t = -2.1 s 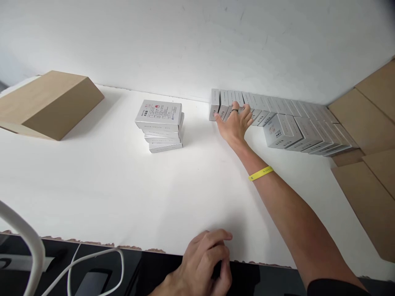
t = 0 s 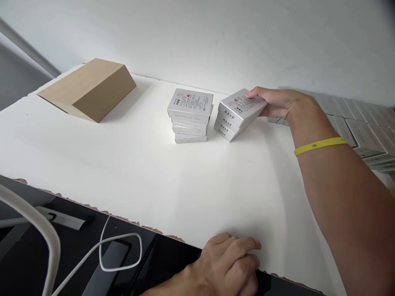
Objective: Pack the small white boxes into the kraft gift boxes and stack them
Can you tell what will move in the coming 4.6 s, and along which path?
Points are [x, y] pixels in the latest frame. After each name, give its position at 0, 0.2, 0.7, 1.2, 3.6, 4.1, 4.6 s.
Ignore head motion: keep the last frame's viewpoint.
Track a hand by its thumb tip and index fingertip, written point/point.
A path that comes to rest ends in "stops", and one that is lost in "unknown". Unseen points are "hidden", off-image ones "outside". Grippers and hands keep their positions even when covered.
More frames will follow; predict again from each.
small white box: [191, 104] [191, 104] [191, 104] [183, 105] [185, 124] stops
small white box: [190, 123] [190, 123] [190, 123] [184, 126] [191, 149] stops
small white box: [189, 132] [189, 132] [189, 132] [184, 132] [193, 155] stops
small white box: [191, 139] [191, 139] [191, 139] [183, 139] [194, 160] stops
right hand: [244, 96]/[244, 99] [259, 76]/[265, 74] [200, 154]/[211, 130] [187, 140]/[204, 108] unknown

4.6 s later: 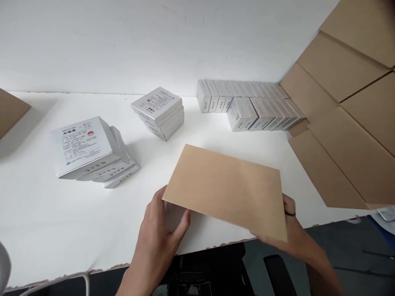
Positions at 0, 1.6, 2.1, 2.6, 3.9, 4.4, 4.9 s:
kraft gift box: [227, 189] hidden [217, 184] [216, 184] [219, 182] [218, 155] [220, 153]
small white box: [83, 147] [83, 147] [83, 147] [83, 147] [83, 147] [86, 150] [99, 209]
left hand: [183, 208]/[174, 189] [223, 282]/outside [186, 219]/[178, 180] [214, 256]/[190, 225] [152, 208]/[150, 216] [133, 168]/[59, 165] [136, 205]/[96, 190]

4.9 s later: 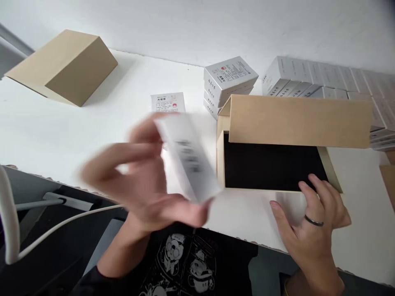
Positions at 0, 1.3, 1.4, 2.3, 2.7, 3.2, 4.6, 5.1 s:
kraft gift box: [284, 146] [287, 135] [284, 137] [278, 137] [278, 137] [278, 138] [284, 141] [286, 132]
small white box: [188, 158] [281, 158] [268, 153] [268, 163] [270, 163] [231, 163] hidden hidden
small white box: [168, 104] [168, 104] [168, 104] [168, 104] [168, 104] [168, 104] [271, 175] [295, 163]
left hand: [218, 167]/[181, 140] [292, 176]/[294, 135] [284, 166]/[277, 139] [254, 144]/[252, 147] [279, 181]/[268, 167] [266, 189]/[256, 171] [262, 189]/[283, 169] [283, 189]/[309, 163]
right hand: [272, 199]/[295, 182] [265, 197]/[298, 181] [264, 196]/[297, 181] [266, 196]/[293, 183] [266, 197]/[293, 183] [265, 198]/[295, 183] [271, 197]/[285, 194] [271, 199]/[285, 197]

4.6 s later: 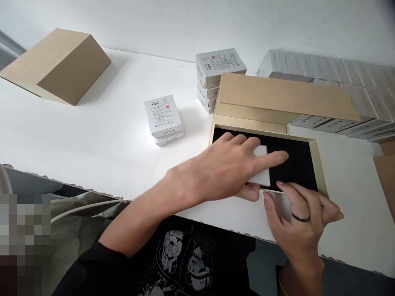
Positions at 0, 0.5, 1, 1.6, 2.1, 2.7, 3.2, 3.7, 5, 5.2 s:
kraft gift box: [275, 133] [277, 124] [275, 132] [277, 133] [277, 132] [275, 134] [275, 134] [275, 135] [271, 134] [271, 132]
small white box: [259, 166] [279, 152] [259, 150] [253, 144] [254, 157] [257, 167] [251, 163] [250, 168] [234, 170] [234, 170]
small white box: [163, 115] [163, 115] [163, 115] [163, 115] [163, 115] [163, 115] [163, 115] [163, 115] [194, 111] [234, 145]
left hand: [252, 181]/[273, 161] [271, 179]/[295, 153] [264, 164]/[248, 147] [227, 142]/[237, 132] [258, 191]/[264, 154] [245, 185]/[269, 161] [248, 187]/[253, 168] [254, 189]/[258, 157] [171, 128]/[177, 131] [213, 136]/[200, 157]

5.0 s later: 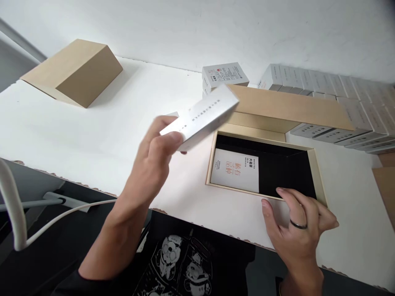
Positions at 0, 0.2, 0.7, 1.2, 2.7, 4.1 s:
small white box: [201, 118] [237, 151] [244, 154] [281, 168] [282, 180] hidden
small white box: [172, 115] [172, 115] [172, 115] [172, 115] [194, 139] [281, 176]
left hand: [179, 133]/[184, 135] [218, 141]/[205, 160] [245, 182]/[227, 146] [254, 184]/[270, 170] [185, 153]/[189, 130] [257, 192]/[262, 171]
right hand: [263, 196]/[277, 193] [263, 197]/[277, 193] [264, 198]/[277, 191] [267, 204]/[322, 203] [265, 204]/[309, 198] [269, 206]/[324, 206]

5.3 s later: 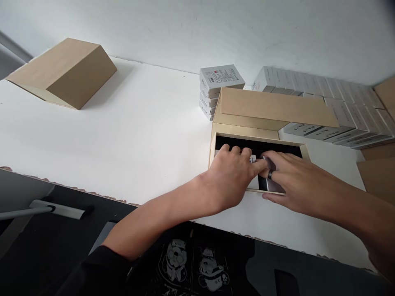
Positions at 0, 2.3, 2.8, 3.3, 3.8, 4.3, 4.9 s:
kraft gift box: [267, 136] [267, 179] [264, 168] [259, 171] [259, 173] stops
left hand: [238, 186]/[254, 168] [227, 220]/[211, 162] [212, 198]/[222, 140] [213, 207]/[215, 153] [215, 212]/[214, 154] [214, 212]/[213, 155] [213, 212]/[211, 156]

